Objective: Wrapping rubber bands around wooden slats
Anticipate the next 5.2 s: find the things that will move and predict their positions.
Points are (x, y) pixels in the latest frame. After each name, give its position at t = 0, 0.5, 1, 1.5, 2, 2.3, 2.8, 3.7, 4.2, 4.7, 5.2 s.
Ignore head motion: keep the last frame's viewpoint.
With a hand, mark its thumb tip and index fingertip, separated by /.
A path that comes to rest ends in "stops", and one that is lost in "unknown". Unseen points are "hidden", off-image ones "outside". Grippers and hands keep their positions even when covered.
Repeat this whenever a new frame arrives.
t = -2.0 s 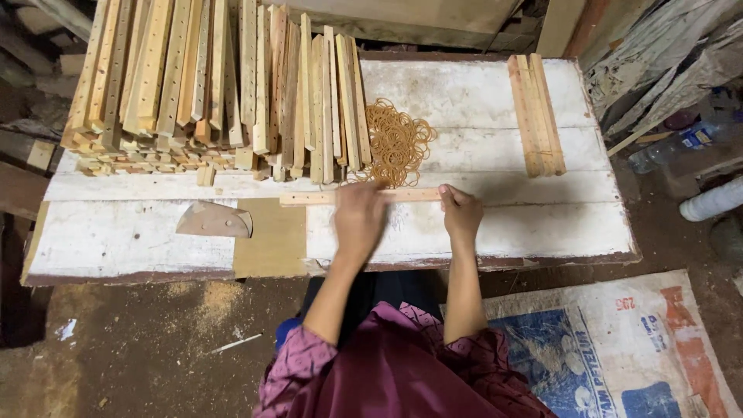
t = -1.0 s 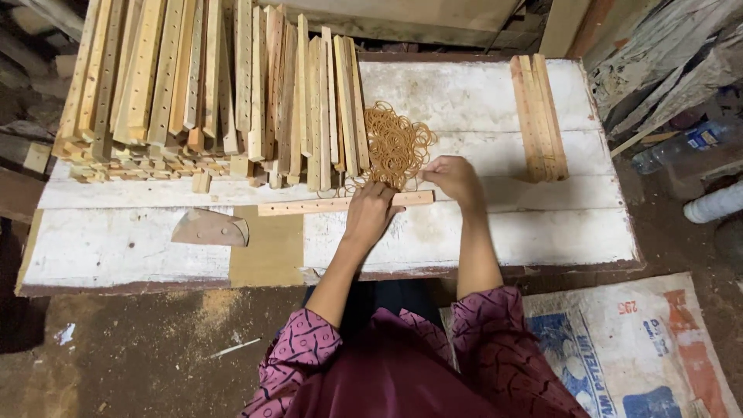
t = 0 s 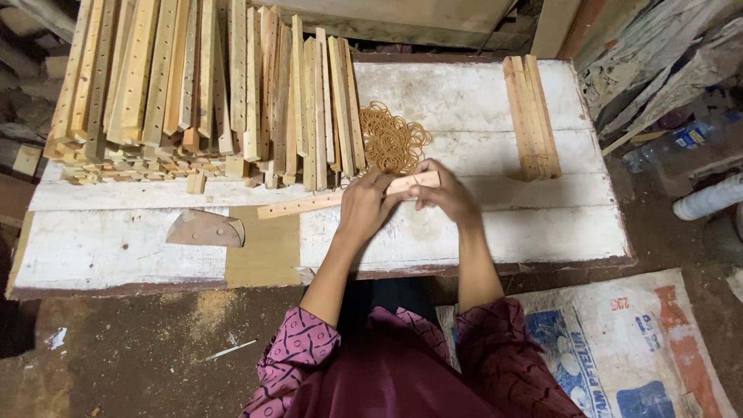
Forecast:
pinkish wooden slat bundle: (348, 196) (360, 193) (355, 213) (367, 167) (403, 127) (413, 148) (411, 181) (375, 203) (358, 206) (353, 207) (345, 214)
tan rubber band: (418, 182) (428, 181) (432, 203) hidden hidden hidden hidden hidden hidden hidden hidden
left hand: (406, 197)/(398, 179) (418, 188)/(410, 169) (418, 219)/(415, 202) (440, 202)/(449, 184) (412, 170)/(407, 158) (413, 187)/(405, 176) (377, 217)/(377, 200) (406, 196)/(405, 194) (408, 201)/(403, 184) (407, 202)/(399, 187) (397, 206)/(391, 192)
right hand: (407, 191)/(412, 177) (464, 197)/(450, 179) (422, 182)/(418, 185) (466, 206)/(458, 188) (430, 213)/(422, 203) (402, 209)/(398, 210) (462, 150)/(460, 148) (449, 176)/(453, 159) (428, 184)/(440, 162) (428, 185)/(434, 167) (422, 168)/(420, 159)

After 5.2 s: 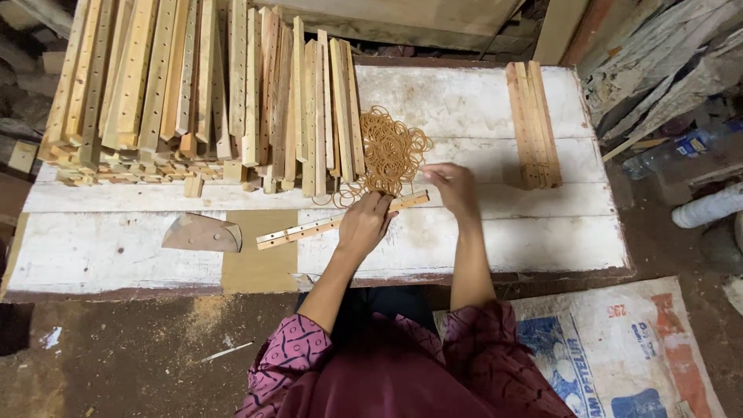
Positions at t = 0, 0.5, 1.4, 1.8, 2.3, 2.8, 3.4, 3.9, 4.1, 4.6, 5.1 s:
pinkish wooden slat bundle: (342, 221) (341, 221) (347, 230) (351, 220) (353, 225) (394, 125) (422, 148) (493, 142) (514, 125) (523, 107) (527, 102)
tan rubber band: hidden (417, 165) (413, 196) (405, 189) (428, 220) hidden hidden hidden hidden hidden hidden
left hand: (395, 214)/(389, 199) (395, 212)/(390, 198) (400, 214)/(393, 200) (391, 185)/(380, 174) (411, 232)/(414, 217) (422, 187)/(406, 169) (425, 200)/(415, 191) (490, 184)/(476, 169) (508, 165)/(498, 157) (516, 154)/(508, 148) (525, 150)/(515, 146)
right hand: (421, 175)/(419, 167) (419, 166)/(421, 159) (411, 200)/(411, 190) (468, 220)/(450, 221) (432, 198)/(428, 197) (445, 208)/(442, 194) (414, 214)/(415, 204) (485, 190)/(492, 183) (510, 170)/(517, 165) (511, 166)/(525, 152) (526, 162)/(534, 159)

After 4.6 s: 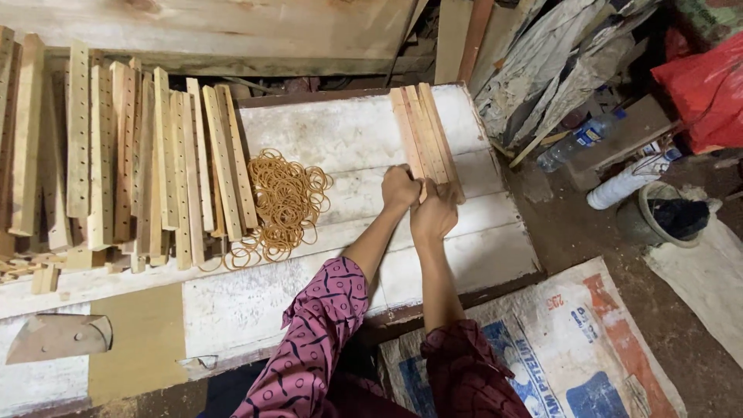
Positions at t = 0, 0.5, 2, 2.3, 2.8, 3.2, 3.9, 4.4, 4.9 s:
pinkish wooden slat bundle: (407, 142) (413, 135) (402, 162) stops
pale wooden slat bundle: hidden hidden (75, 180) (112, 184) (107, 190) (93, 202) (76, 214) (265, 224) (282, 268)
left hand: (420, 182)/(413, 177) (427, 178)/(419, 173) (132, 262)/(114, 252) (164, 269)/(131, 251) (163, 261)/(147, 249) (139, 257)/(150, 247) (140, 283)/(138, 260) (227, 320)/(229, 269) (285, 294)/(277, 260)
right hand: (417, 195)/(427, 180) (432, 189)/(438, 184) (123, 249)/(147, 213) (178, 244)/(187, 222) (157, 259)/(162, 233) (153, 265)/(154, 243) (160, 279)/(152, 269) (283, 211)/(298, 189) (328, 225)/(356, 220)

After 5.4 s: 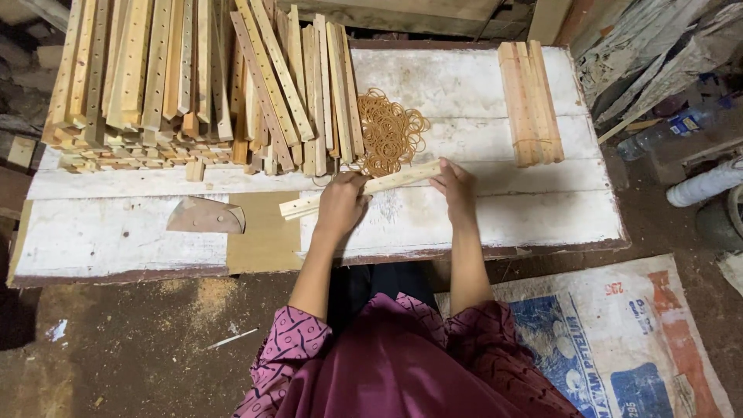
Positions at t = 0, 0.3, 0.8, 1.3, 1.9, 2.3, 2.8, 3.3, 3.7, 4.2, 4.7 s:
pale wooden slat bundle: (363, 189) (362, 188) (355, 188) (336, 196) (333, 197) (331, 196) (330, 195) (330, 180) (333, 188) (336, 203) (334, 188)
tan rubber band: hidden hidden hidden hidden (415, 160) (417, 165) (406, 174) (386, 189) (397, 183) (401, 193) (393, 170)
left hand: (368, 201)/(369, 183) (374, 197)/(369, 180) (368, 200)/(364, 184) (398, 193)/(391, 178) (395, 195)/(387, 178) (391, 197)/(386, 178) (395, 193)/(386, 176) (390, 169)/(381, 152) (396, 183)/(390, 161) (399, 209)/(397, 190) (393, 183)/(386, 163)
right hand: (441, 157)/(440, 157) (440, 155)/(438, 161) (436, 161)/(437, 166) (418, 172)/(420, 172) (412, 155)/(417, 151) (429, 157)/(425, 150) (406, 176)/(405, 161) (410, 222)/(404, 227) (436, 174)/(416, 170) (380, 168)/(388, 183) (404, 186)/(418, 142)

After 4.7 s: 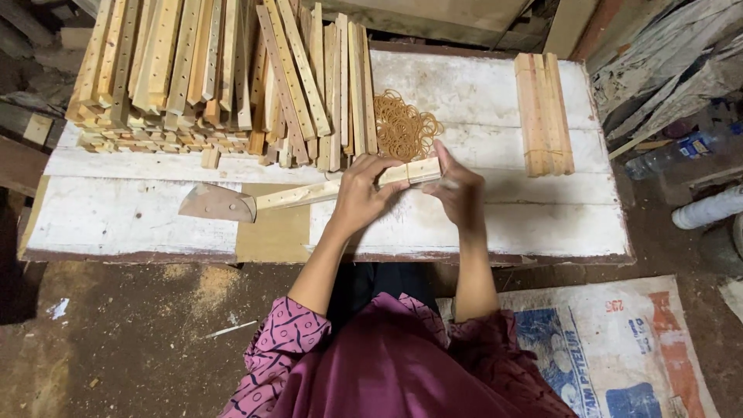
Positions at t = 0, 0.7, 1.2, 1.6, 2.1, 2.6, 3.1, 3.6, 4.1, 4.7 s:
pale wooden slat bundle: (348, 187) (351, 195) (348, 204) (411, 167) (451, 136) (396, 179) (372, 192) (369, 192) (368, 192) (363, 198)
tan rubber band: (407, 173) (416, 186) (414, 197) hidden hidden hidden (312, 198) stops
left hand: (406, 186)/(401, 165) (409, 201)/(407, 179) (408, 209)/(406, 191) (458, 210)/(465, 177) (456, 169)/(447, 160) (364, 195)/(373, 182) (406, 199)/(407, 176) (430, 198)/(431, 181) (428, 200)/(426, 184) (425, 205)/(420, 190)
right hand: (416, 190)/(433, 147) (428, 200)/(425, 167) (413, 211)/(405, 190) (454, 215)/(456, 196) (455, 184)/(449, 184) (489, 160)/(481, 164) (458, 173)/(453, 168) (453, 179)/(450, 172) (449, 182)/(448, 178) (395, 169)/(391, 164)

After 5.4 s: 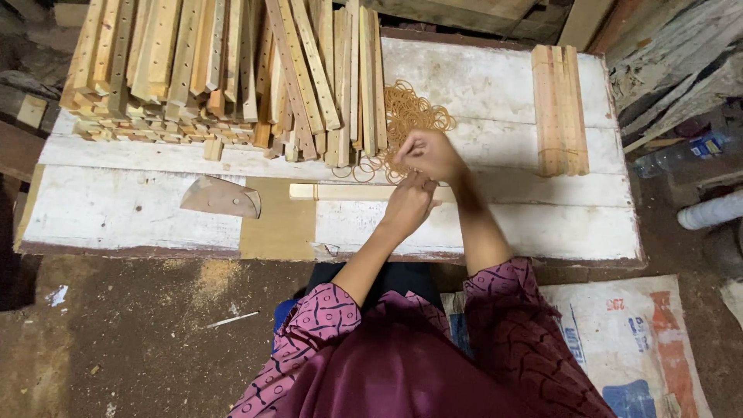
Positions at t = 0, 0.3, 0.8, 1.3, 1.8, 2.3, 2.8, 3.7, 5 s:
pale wooden slat bundle: (371, 193) (374, 194) (379, 191) (388, 184) (378, 206) (376, 209) (413, 187) (487, 137) (536, 100)
tan rubber band: (316, 192) (313, 194) (310, 194) (318, 209) (307, 205) (303, 226) (344, 165) (474, 75) hidden
tan rubber band: (398, 160) (452, 160) (457, 187) (450, 172) (453, 206) (441, 195) (463, 196) (499, 196) hidden
left hand: (435, 203)/(432, 185) (431, 208)/(431, 182) (435, 201)/(429, 181) (446, 179)/(439, 160) (439, 220)/(441, 201) (438, 214)/(439, 192) (471, 222)/(472, 208) (496, 183)/(489, 186) (538, 141)/(525, 137)
right hand: (398, 163)/(397, 154) (461, 155)/(454, 147) (447, 193)/(444, 181) (497, 202)/(486, 186) (449, 184)/(442, 178) (461, 185)/(449, 182) (472, 230)/(478, 202) (494, 196)/(513, 185) (543, 143)/(553, 141)

